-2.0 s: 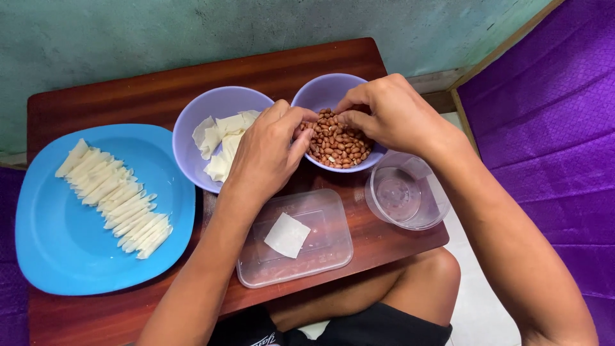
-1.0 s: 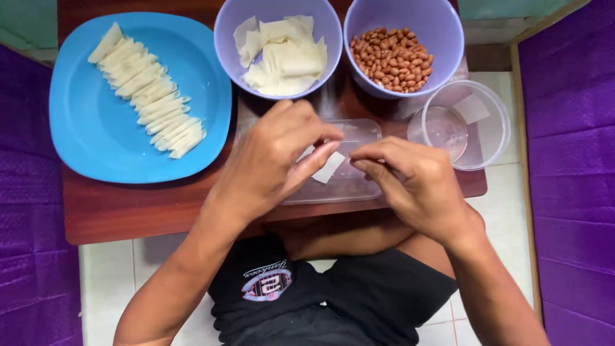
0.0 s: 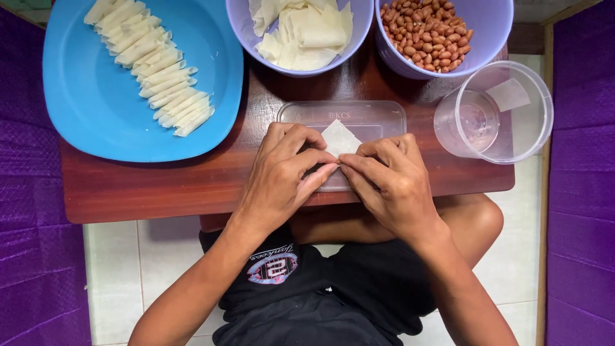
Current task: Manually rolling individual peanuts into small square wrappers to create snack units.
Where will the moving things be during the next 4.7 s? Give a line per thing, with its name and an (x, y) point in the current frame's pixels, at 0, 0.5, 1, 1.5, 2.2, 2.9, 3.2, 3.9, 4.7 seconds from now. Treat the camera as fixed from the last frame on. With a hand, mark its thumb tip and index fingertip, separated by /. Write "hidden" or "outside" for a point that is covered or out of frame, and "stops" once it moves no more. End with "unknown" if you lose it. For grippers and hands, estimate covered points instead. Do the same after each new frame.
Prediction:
left hand: (335, 165)/(331, 163) (334, 167)/(331, 163) (335, 166)/(332, 163) (334, 168)/(332, 165) (334, 168)/(335, 165) (328, 160)/(329, 153) (328, 160)/(327, 158) (327, 163)/(327, 159) (326, 153)/(326, 149)
right hand: (346, 163)/(342, 158) (344, 166)/(342, 160) (345, 163)/(342, 161) (343, 167)/(343, 164) (341, 171)/(338, 167) (339, 158)/(337, 154) (338, 158)/(337, 153) (335, 163)/(336, 159) (335, 155)/(332, 153)

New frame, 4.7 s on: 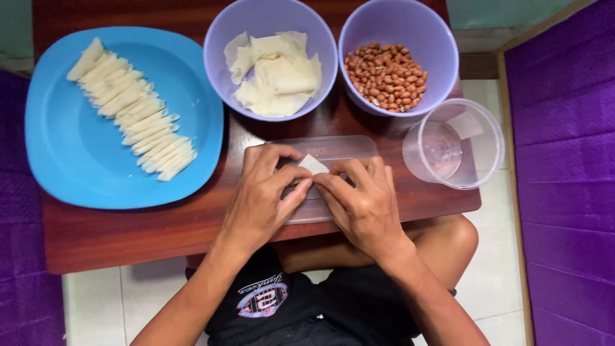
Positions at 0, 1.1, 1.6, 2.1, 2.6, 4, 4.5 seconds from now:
small white square wrapper: (312, 167) (302, 170) (325, 162) (344, 177) (355, 195) (350, 195) (379, 199)
left hand: (309, 181)/(309, 177) (294, 167)/(296, 157) (303, 168)/(306, 156) (343, 192)/(335, 185) (365, 207)/(349, 176) (364, 206)/(364, 198) (360, 196)/(362, 187)
right hand: (318, 182)/(315, 180) (312, 173)/(311, 172) (330, 174)/(326, 167) (347, 186)/(336, 183) (371, 209)/(343, 196) (355, 208)/(346, 209) (377, 202)/(365, 200)

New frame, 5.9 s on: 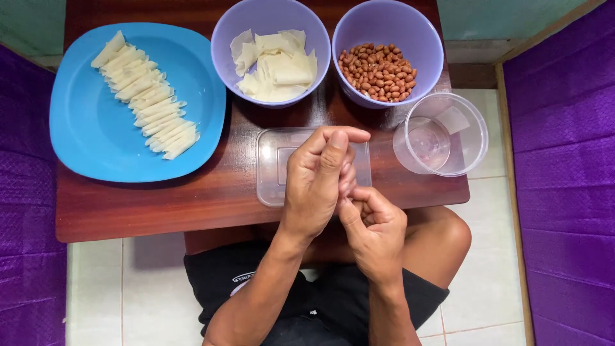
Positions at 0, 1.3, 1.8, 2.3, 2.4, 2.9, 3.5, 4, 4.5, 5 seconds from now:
small white square wrapper: hidden (348, 192) (372, 175) (307, 184) (285, 189) (171, 176) (126, 94) (133, 93) (134, 93) (137, 96)
left hand: (339, 135)/(366, 137) (343, 176)/(345, 172) (352, 184)/(354, 187) (299, 202)/(303, 183) (269, 202)/(274, 189) (128, 192)/(124, 183) (86, 101)/(85, 93) (96, 99)/(96, 98) (97, 101)/(93, 96) (77, 94)/(73, 89)
right hand: (341, 199)/(337, 196) (353, 203)/(350, 195) (372, 180)/(358, 176) (309, 204)/(302, 197) (290, 207)/(280, 200) (158, 181)/(156, 177) (106, 101)/(100, 88) (112, 86)/(108, 89) (116, 87)/(111, 89) (114, 94)/(99, 87)

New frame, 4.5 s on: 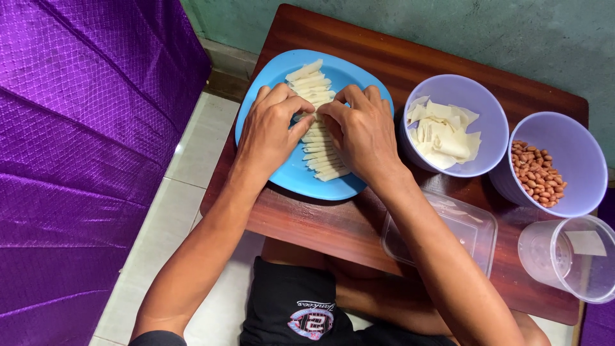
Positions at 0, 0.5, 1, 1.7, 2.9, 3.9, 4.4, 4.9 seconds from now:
small white square wrapper: hidden hidden hidden hidden (499, 240) (503, 252) (489, 250) (491, 256)
left hand: (310, 118)/(310, 114) (312, 112)/(311, 107) (437, 134)/(445, 127) (435, 112)/(447, 116) (513, 250)/(512, 234) (506, 253)/(496, 252) (507, 239)/(492, 252) (505, 246)/(496, 249)
right hand: (330, 113)/(324, 113) (340, 123)/(333, 115) (446, 195)/(453, 181) (445, 200)/(446, 195) (507, 240)/(507, 230) (520, 250)/(505, 250) (493, 251)/(495, 244) (498, 252)/(494, 248)

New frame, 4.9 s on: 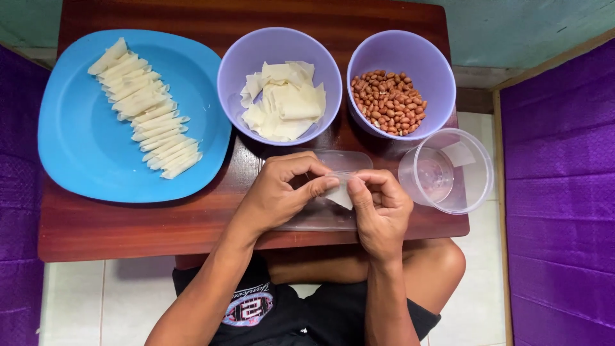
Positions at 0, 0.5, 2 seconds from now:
small white square wrapper: (340, 192) (334, 192) (325, 183)
left hand: (337, 180)/(333, 186) (341, 176)/(342, 173) (307, 195)/(310, 183)
right hand: (354, 183)/(353, 180) (346, 182)/(344, 181) (341, 199)/(342, 190)

